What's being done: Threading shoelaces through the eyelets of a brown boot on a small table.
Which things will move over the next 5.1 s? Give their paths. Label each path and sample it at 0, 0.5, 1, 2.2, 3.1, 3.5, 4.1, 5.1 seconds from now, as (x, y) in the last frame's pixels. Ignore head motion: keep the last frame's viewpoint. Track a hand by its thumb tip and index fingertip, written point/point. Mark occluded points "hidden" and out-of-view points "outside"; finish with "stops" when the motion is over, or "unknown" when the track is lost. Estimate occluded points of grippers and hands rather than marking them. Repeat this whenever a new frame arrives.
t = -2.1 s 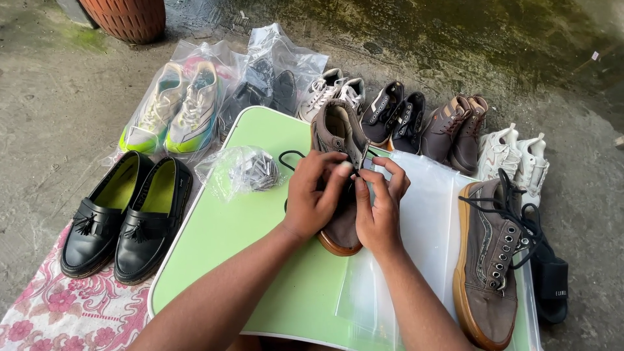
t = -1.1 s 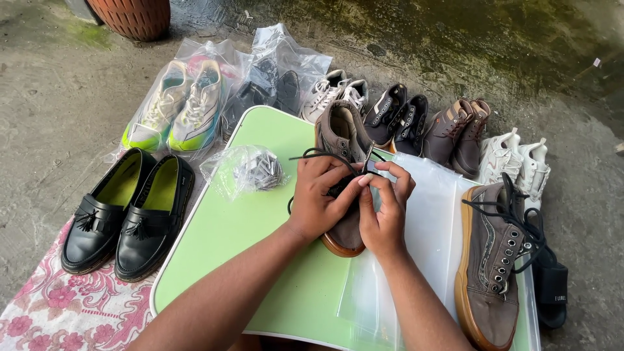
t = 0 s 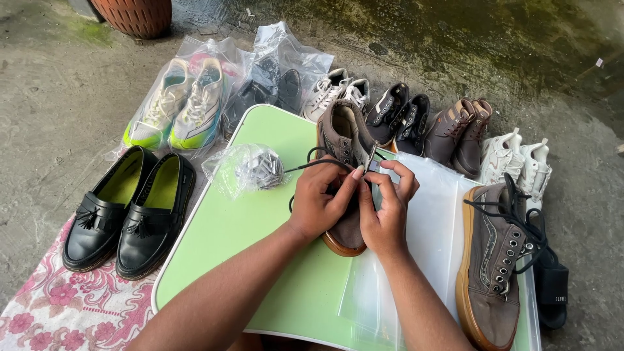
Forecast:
black shoelace: (349, 170) (351, 171) (359, 174) (365, 174) (354, 177) (360, 176) (365, 171) (360, 171)
left hand: (362, 172)/(349, 184) (363, 175)/(350, 186) (364, 174)/(365, 170) (352, 165)/(343, 175) (340, 160)/(339, 170) (360, 169)/(350, 176) (367, 175)/(352, 178) (369, 175)/(354, 173)
right hand: (363, 183)/(363, 182) (364, 182)/(361, 179) (365, 181)/(364, 166) (372, 182)/(369, 182) (363, 183)/(360, 182) (363, 184)/(360, 180) stops

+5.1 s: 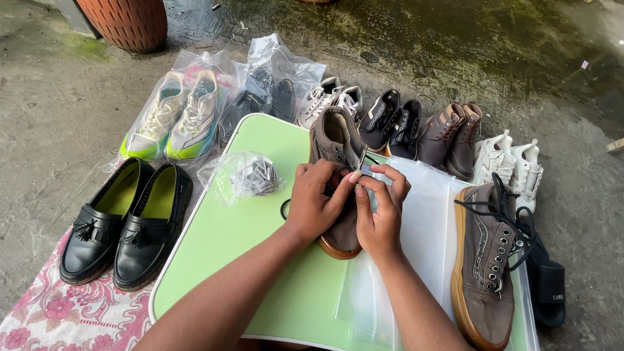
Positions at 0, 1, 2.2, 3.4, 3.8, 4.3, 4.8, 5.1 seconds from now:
left hand: (360, 179)/(345, 177) (343, 175)/(342, 170) (357, 182)/(358, 176) (357, 182)/(344, 183) (354, 175)/(345, 182) (357, 176)/(346, 180) (356, 173)/(355, 162) (333, 167)/(330, 174)
right hand: (360, 186)/(356, 183) (353, 183)/(347, 169) (355, 184)/(353, 187) (360, 190)/(349, 188) (358, 181)/(353, 188) (378, 182)/(374, 188) (362, 184)/(359, 187) (359, 185)/(358, 191)

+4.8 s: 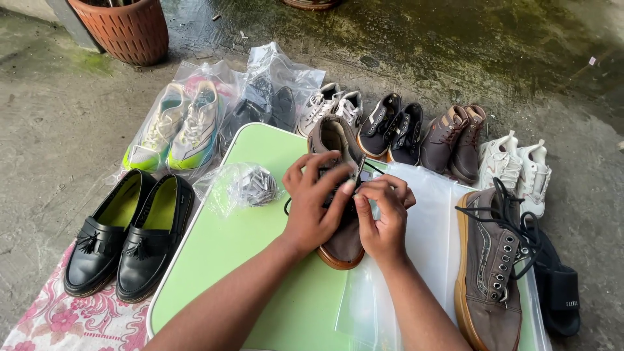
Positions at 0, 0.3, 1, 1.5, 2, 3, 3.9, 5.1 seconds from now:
left hand: (352, 183)/(351, 171) (328, 177)/(326, 184) (344, 186)/(341, 184) (353, 192)/(347, 180) (341, 184)/(338, 188) (343, 187)/(338, 185) (339, 180)/(337, 183) (357, 194)/(344, 177)
right hand: (358, 193)/(356, 196) (355, 194)/(355, 200) (360, 191)/(350, 182) (363, 190)/(360, 194) (355, 188)/(353, 184) (349, 189)/(349, 184) (358, 187)/(360, 187) (354, 186)/(350, 187)

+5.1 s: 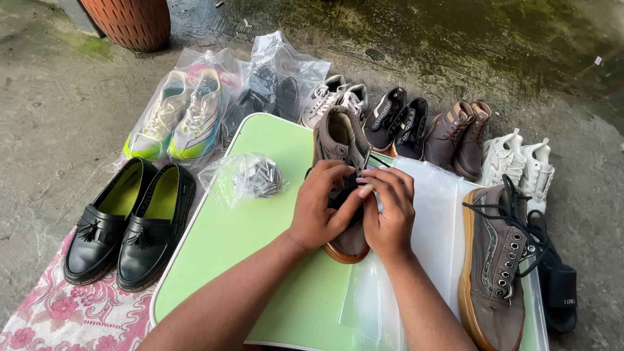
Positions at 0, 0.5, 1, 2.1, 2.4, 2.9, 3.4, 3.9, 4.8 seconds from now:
black shoelace: (355, 180) (361, 183) (363, 176) (359, 185) (360, 184) (363, 193) (359, 189) (359, 180) (362, 180)
left hand: (366, 189)/(353, 171) (364, 194)/(366, 184) (358, 176)/(357, 161) (366, 191)/(361, 178) (368, 193)/(365, 177) (375, 198)/(366, 178) (373, 197)/(365, 177) (359, 186)/(361, 179) (370, 190)/(361, 170)
right hand: (363, 181)/(358, 181) (364, 186)/(362, 191) (369, 183)/(369, 184) (368, 184)/(363, 190) (370, 183)/(365, 185) (375, 183)/(372, 186) (367, 185)/(361, 186) (361, 184)/(361, 173) (373, 181)/(371, 180)

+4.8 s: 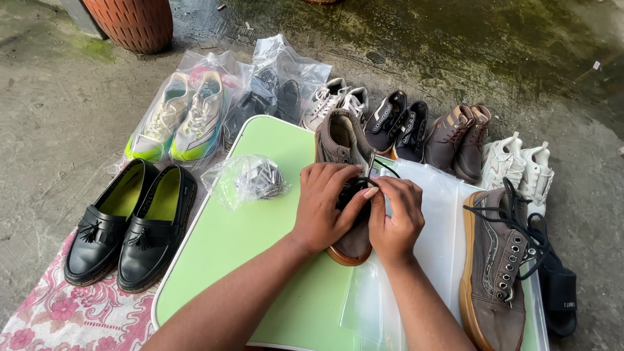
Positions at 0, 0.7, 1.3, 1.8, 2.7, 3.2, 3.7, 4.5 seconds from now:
left hand: (372, 191)/(362, 171) (362, 190)/(359, 186) (366, 192)/(358, 189) (367, 187)/(361, 184) (357, 185)/(360, 179) (365, 190)/(366, 176) (360, 189)/(365, 181) (342, 178)/(355, 176)
right hand: (374, 182)/(372, 181) (362, 184)/(362, 176) (364, 184)/(362, 178) (364, 186)/(361, 186) (367, 185)/(365, 167) (369, 182)/(362, 173) (366, 185)/(356, 172) (367, 184)/(359, 177)

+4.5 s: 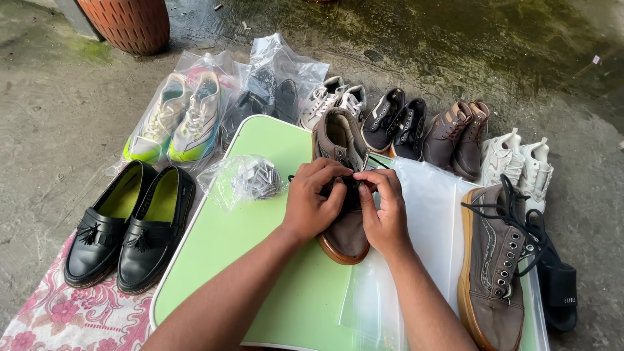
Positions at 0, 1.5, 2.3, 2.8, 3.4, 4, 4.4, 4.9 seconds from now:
black shoelace: (351, 180) (356, 177) (355, 178) (357, 182) (363, 190) (365, 186) (366, 182) (367, 179)
left hand: (339, 178)/(352, 175) (354, 179)/(353, 175) (347, 178)/(349, 179) (357, 182)/(354, 176) (365, 191)/(362, 181) (364, 193)/(358, 187) (349, 179)/(329, 198) (354, 191)/(359, 183)
right hand: (364, 183)/(356, 176) (368, 186)/(359, 163) (364, 187)/(356, 173) (363, 186)/(356, 177) (374, 181)/(369, 180) (378, 181)/(374, 179) (400, 181)/(395, 176) (386, 180)/(378, 184)

